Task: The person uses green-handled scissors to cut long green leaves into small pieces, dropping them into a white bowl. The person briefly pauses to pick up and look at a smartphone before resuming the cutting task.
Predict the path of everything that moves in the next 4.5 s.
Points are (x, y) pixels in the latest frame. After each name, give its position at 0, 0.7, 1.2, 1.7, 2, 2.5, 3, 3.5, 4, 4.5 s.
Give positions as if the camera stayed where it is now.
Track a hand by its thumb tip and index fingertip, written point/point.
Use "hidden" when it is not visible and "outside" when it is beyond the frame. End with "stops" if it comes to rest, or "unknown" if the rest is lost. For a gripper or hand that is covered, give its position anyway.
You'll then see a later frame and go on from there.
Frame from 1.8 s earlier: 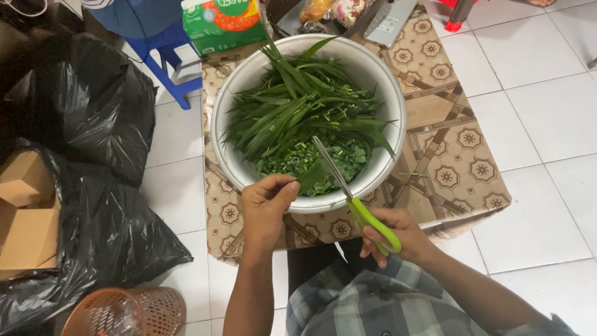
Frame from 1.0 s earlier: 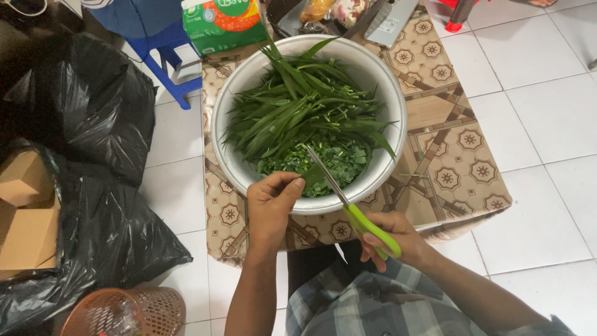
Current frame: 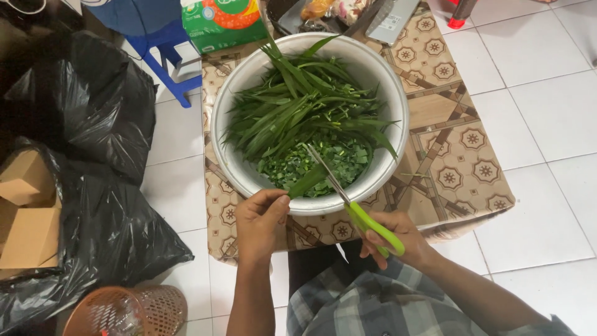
left hand: (287, 198)/(289, 194) (291, 192)/(293, 190) (291, 187)/(294, 186) (288, 190)/(292, 188) (284, 186)/(289, 186) (291, 182)/(296, 185) (296, 180)/(303, 183) (298, 179)/(305, 182) stops

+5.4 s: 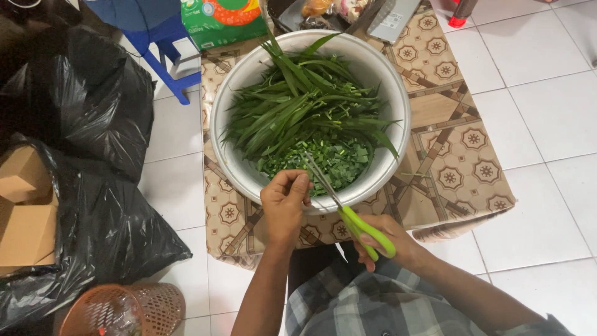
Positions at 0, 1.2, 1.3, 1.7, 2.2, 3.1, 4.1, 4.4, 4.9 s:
green-handled scissors: (342, 209) (375, 187) (378, 184) (378, 182) (374, 186) (370, 191) (380, 218) (369, 225) (358, 209)
long green leaf: hidden hidden hidden (285, 99) (286, 110) (290, 113) (255, 186) (255, 198) (266, 203)
left hand: (305, 174)/(309, 176) (298, 114)/(287, 106) (298, 117)/(287, 107) (280, 99)/(281, 98) (293, 110)/(288, 93) (261, 119)/(263, 131) (239, 198)/(225, 195) (233, 210)/(219, 207) (252, 210)/(238, 207)
right hand: (359, 237)/(353, 247) (386, 213)/(381, 223) (388, 212)/(383, 221) (389, 209)/(383, 219) (385, 212)/(377, 223) (385, 216)/(375, 227) (405, 253)/(373, 243) (389, 265)/(374, 256) (373, 246)/(371, 250)

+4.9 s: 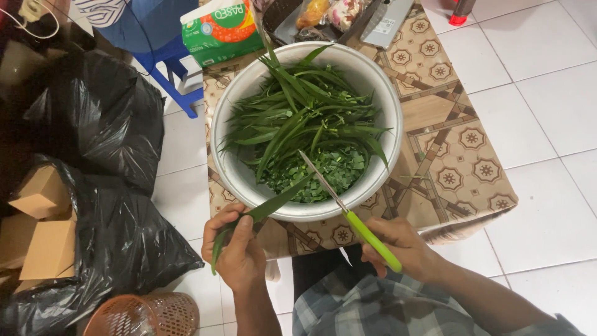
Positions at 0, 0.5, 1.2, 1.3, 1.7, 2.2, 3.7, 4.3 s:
long green leaf: (261, 212) (266, 205) (272, 204) (274, 204) (278, 200) stops
left hand: (248, 219)/(235, 216) (253, 213)/(240, 212) (262, 212)/(249, 210) (264, 212)/(252, 210) (270, 212)/(258, 203) (256, 209)/(250, 200) (260, 213)/(252, 209) (260, 212)/(254, 210)
right hand: (364, 250)/(364, 254) (371, 253)/(360, 250) (369, 254)/(356, 249) (368, 254)/(358, 252) (364, 243)/(363, 250) (369, 240)/(365, 243) (371, 253)/(353, 252) (372, 252)/(350, 248)

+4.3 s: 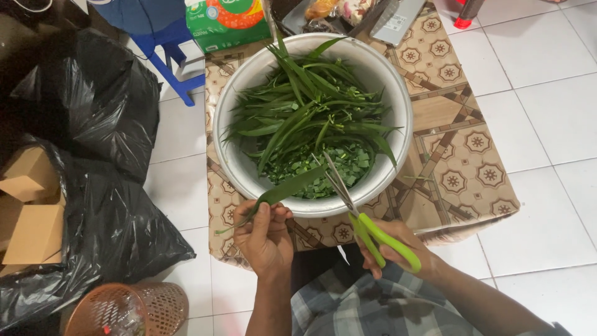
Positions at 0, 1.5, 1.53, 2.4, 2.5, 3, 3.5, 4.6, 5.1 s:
green-handled scissors: (357, 216) (355, 210) (354, 211) (350, 217) (349, 215) (350, 214) (345, 216) (357, 220) (356, 222)
left hand: (264, 206)/(258, 203) (276, 206)/(270, 204) (276, 206)/(270, 203) (282, 206)/(277, 204) (284, 206)/(278, 205) (282, 206)/(278, 204) (286, 205)/(281, 204) (255, 211)/(250, 208) (252, 214)/(248, 210)
right hand: (380, 252)/(354, 246) (371, 243)/(354, 242) (372, 246)/(354, 244) (369, 252)/(351, 249) (367, 250)/(350, 249) (369, 248)/(352, 246) (361, 250)/(354, 252) (379, 254)/(357, 252) (379, 258)/(356, 254)

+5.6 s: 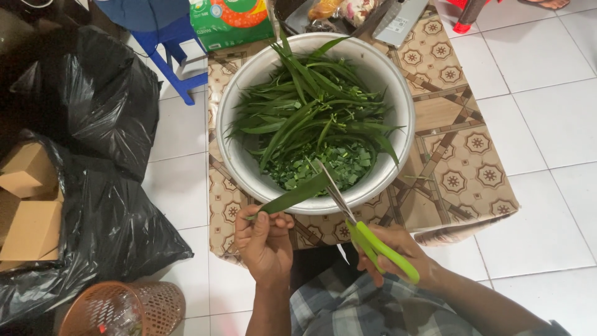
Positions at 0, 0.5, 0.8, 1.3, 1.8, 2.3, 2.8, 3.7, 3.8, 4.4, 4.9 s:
green-handled scissors: (355, 224) (354, 215) (355, 222) (355, 211) (349, 214) (350, 219) (350, 217) (345, 218) (345, 216) (350, 210) (348, 219)
long green leaf: (291, 198) (292, 195) (295, 193) (295, 192) (298, 192) (298, 191) (299, 191) (297, 192) (298, 191) (304, 187) (304, 191)
left hand: (263, 215)/(260, 211) (264, 214)/(261, 210) (267, 210)/(264, 207) (270, 209)/(267, 205) (276, 208)/(271, 204) (276, 205)/(272, 201) (279, 204)/(276, 201) (282, 204)/(279, 202) (283, 204)/(280, 201) (282, 208)/(285, 200) (284, 206)/(287, 201)
right hand: (378, 261)/(351, 254) (367, 251)/(360, 252) (381, 259)/(352, 252) (367, 246)/(361, 249) (369, 248)/(353, 250) (372, 254)/(350, 252) (371, 252)/(349, 251) (360, 252)/(353, 253) (362, 250)/(354, 251) (364, 245)/(362, 249) (366, 251)/(354, 253)

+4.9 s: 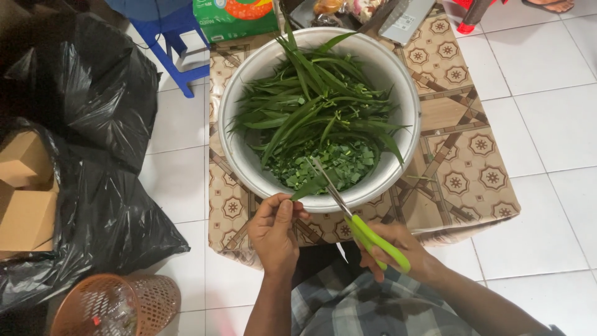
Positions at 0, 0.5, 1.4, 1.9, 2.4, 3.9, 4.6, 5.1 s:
green-handled scissors: (352, 217) (352, 222) (347, 217) (345, 220) (344, 223) (342, 220) (340, 220) (338, 217)
left hand: (287, 203)/(290, 198) (288, 200)/(290, 195) (296, 198)/(300, 194) (300, 196)/(303, 193) (302, 194)/(304, 191) (301, 192)/(305, 188) (303, 191)/(305, 188) (306, 187)/(307, 184)
right hand: (370, 250)/(357, 252) (377, 256)/(353, 252) (363, 250)/(355, 252) (362, 252)/(354, 253) (362, 255)/(348, 254) (356, 250)/(354, 258) (353, 249)/(355, 261) (349, 246)/(360, 256)

